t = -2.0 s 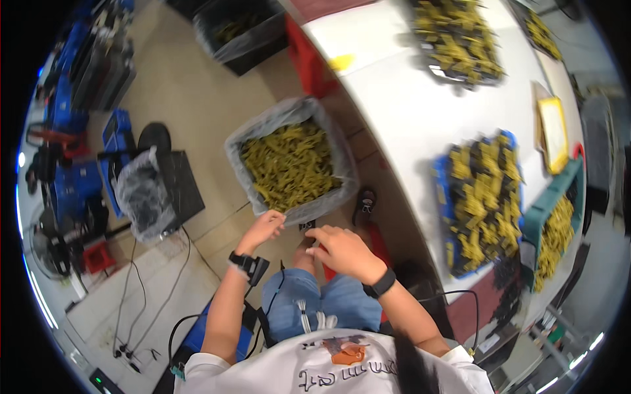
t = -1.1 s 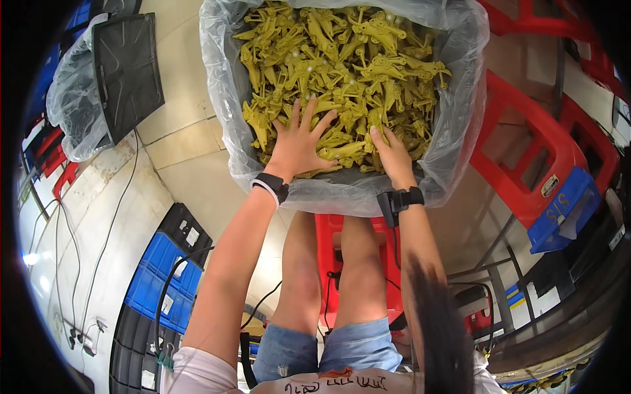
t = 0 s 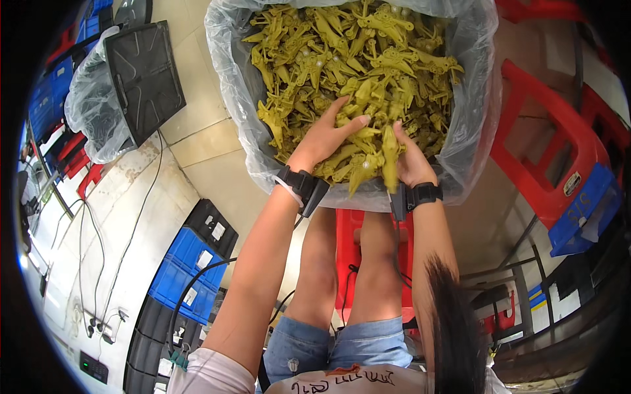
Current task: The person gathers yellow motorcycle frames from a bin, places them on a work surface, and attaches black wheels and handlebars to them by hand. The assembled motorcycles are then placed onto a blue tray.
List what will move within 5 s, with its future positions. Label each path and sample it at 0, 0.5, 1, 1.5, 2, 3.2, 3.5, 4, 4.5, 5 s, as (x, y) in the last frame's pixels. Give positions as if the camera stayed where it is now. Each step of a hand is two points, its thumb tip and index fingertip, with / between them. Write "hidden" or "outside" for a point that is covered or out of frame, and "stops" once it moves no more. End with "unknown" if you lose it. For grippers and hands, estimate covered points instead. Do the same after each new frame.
bunch of yellow motorcycle frames: (363, 153) (388, 132) (399, 148) (421, 229) hidden (548, 378) (555, 364) (547, 373) hidden hidden
single yellow motorcycle frame: hidden hidden hidden hidden hidden hidden hidden outside outside (510, 381)
left hand: (366, 119)/(345, 99) (405, 132)/(375, 97) (436, 152)/(422, 96) (456, 280)/(509, 198) unknown
right hand: (395, 121)/(376, 126) (405, 122)/(382, 122) (452, 125)/(419, 102) (509, 230)/(450, 151) unknown

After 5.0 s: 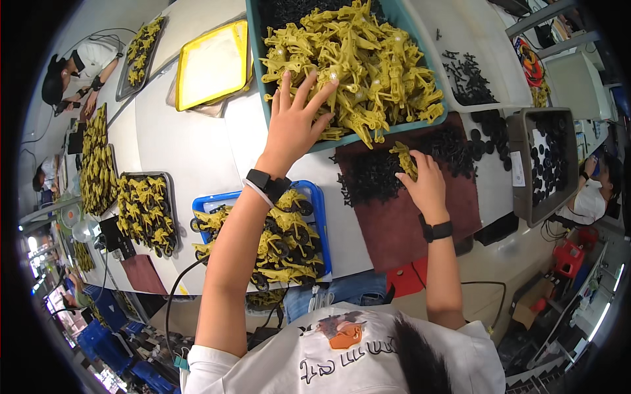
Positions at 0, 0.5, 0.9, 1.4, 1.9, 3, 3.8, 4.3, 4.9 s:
single yellow motorcycle frame: (404, 160) (430, 162) hidden hidden hidden hidden hidden hidden hidden
left hand: (330, 113)/(335, 82) (333, 117)/(323, 80) (342, 102)/(336, 70) (334, 122)/(334, 95) (304, 316)/(312, 309) (286, 298)/(287, 301) (313, 285)/(300, 288) (308, 284)/(300, 286) (299, 292)/(308, 290)
right hand: (402, 172)/(414, 151) (427, 180)/(440, 155) (395, 116)/(395, 84) (419, 121)/(401, 97) outside (272, 291)/(271, 282) (302, 277)/(291, 276) (303, 272)/(295, 271) (281, 256)/(281, 254)

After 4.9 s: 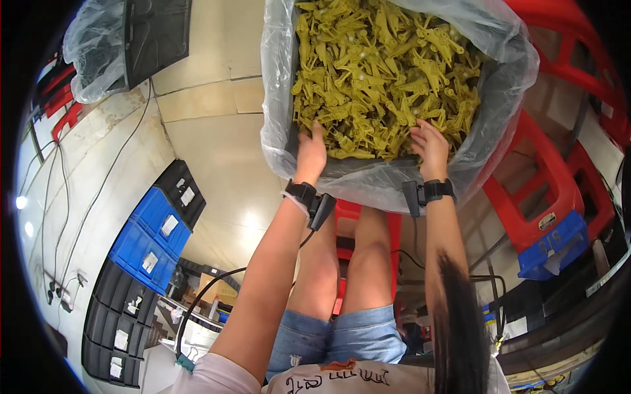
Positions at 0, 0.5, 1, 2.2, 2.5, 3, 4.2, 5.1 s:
bunch of yellow motorcycle frames: (363, 128) (352, 126) (347, 128) (388, 123) (439, 130) hidden outside (506, 381)
left hand: (315, 122)/(309, 129) (290, 105)/(296, 119) (294, 109)/(290, 122) (409, 130)/(387, 103) (466, 168)/(449, 107) unknown
right hand: (423, 128)/(420, 120) (404, 116)/(402, 124) (385, 116)/(390, 126) (415, 129)/(408, 121) (470, 152)/(463, 125) unknown

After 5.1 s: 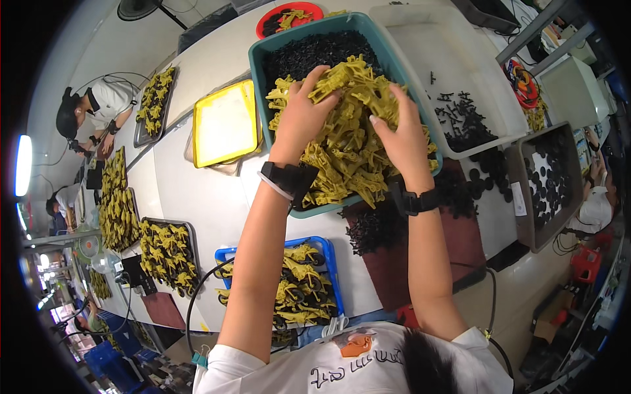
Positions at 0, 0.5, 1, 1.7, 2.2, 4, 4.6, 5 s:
bunch of yellow motorcycle frames: (353, 98) (353, 112) (352, 116) (352, 116) hidden hidden hidden hidden
red plastic stool: (407, 316) (407, 316) (407, 316) (407, 316) (407, 316) (412, 297) hidden hidden
left hand: (335, 95)/(324, 71) (331, 82)/(300, 72) (344, 123)/(325, 94) (335, 177)/(323, 142) (324, 194)/(311, 163) (304, 356)/(302, 348) (325, 352)/(326, 349) (353, 366)/(354, 361)
right hand: (375, 118)/(394, 88) (395, 149)/(405, 130) (383, 149)/(402, 122) (408, 171)/(422, 151) (403, 189)/(415, 167) (417, 284)/(426, 280) (432, 281)/(439, 271) (455, 283)/(461, 272)

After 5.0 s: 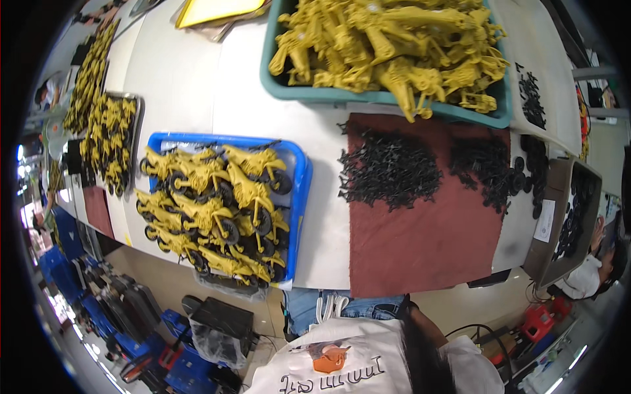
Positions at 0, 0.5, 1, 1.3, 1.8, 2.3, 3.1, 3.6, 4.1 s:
left hand: (286, 333)/(288, 327) (308, 303)/(310, 300) (302, 342)/(306, 343) (277, 290)/(285, 283) (253, 351)/(255, 343) (267, 327)/(271, 323) (278, 292)/(275, 288) (358, 291)/(367, 289) (359, 264)/(365, 258)
right hand: (428, 281)/(438, 272) (445, 305)/(453, 297) (460, 302)/(468, 295) (469, 299)/(476, 292) (459, 323)/(465, 320) (466, 293)/(467, 297) (440, 261)/(444, 253) (519, 325)/(522, 311) (559, 99)/(555, 62)

